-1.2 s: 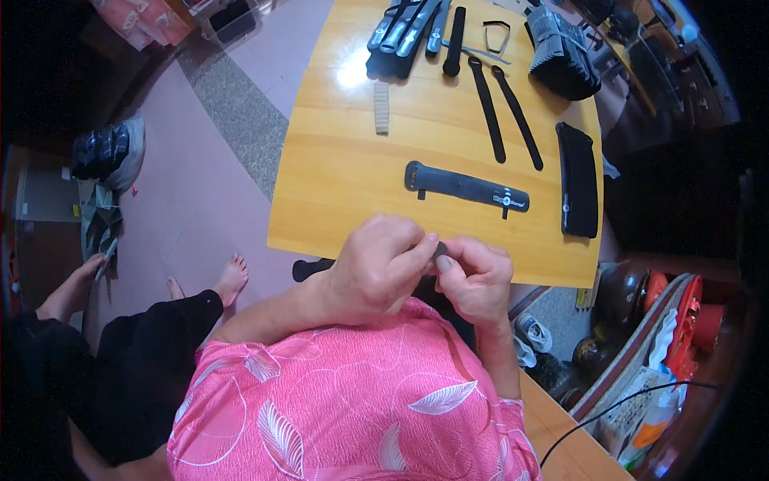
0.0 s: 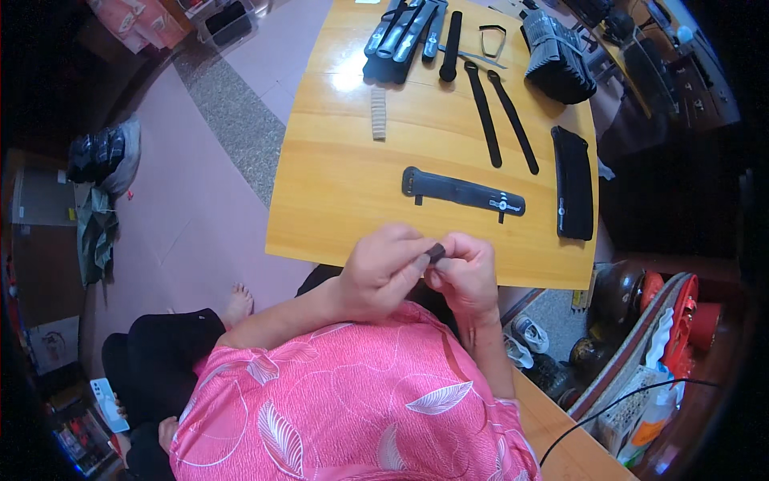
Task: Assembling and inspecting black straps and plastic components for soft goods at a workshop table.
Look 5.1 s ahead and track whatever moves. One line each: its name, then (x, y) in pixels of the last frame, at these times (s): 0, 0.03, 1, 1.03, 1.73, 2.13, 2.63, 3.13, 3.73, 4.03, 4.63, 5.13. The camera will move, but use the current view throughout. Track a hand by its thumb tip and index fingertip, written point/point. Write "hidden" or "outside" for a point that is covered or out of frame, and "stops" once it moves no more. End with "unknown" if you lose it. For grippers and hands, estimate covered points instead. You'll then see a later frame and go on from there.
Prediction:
black hook-and-loop strap with white logo: (435, 253) (433, 250) (302, 154) (311, 156) (329, 165) stops
black hook-and-loop strap with white logo: (436, 254) (434, 251) (498, 316) (502, 306) (509, 266) (466, 240) (459, 208) (459, 209) (457, 208) stops
left hand: (423, 263)/(434, 247) (422, 262)/(434, 247) (280, 95)/(288, 98) (292, 97)/(299, 99) (443, 272)/(453, 254) (407, 236)/(414, 231) (398, 200)/(400, 196) (398, 196)/(394, 192) stops
right hand: (435, 257)/(430, 264) (435, 256)/(431, 263) (577, 360)/(558, 356) (575, 360)/(557, 354) (587, 294)/(571, 275) (527, 246)/(526, 232) (523, 220)/(519, 216) (520, 218)/(518, 216) stops

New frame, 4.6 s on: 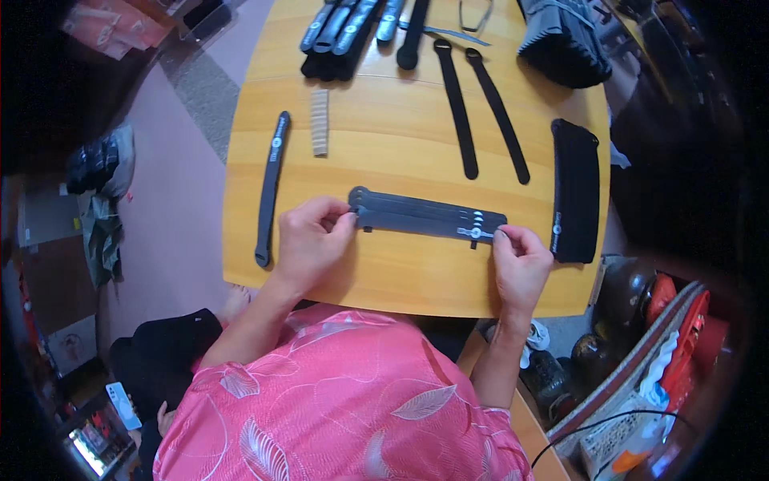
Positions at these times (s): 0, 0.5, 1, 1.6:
left hand: (352, 216)/(350, 214) (353, 214)/(346, 212) (354, 239)/(354, 216) (366, 259)/(376, 210)
right hand: (502, 234)/(504, 231) (503, 232)/(505, 231) (472, 248)/(487, 226) (486, 247)/(499, 222)

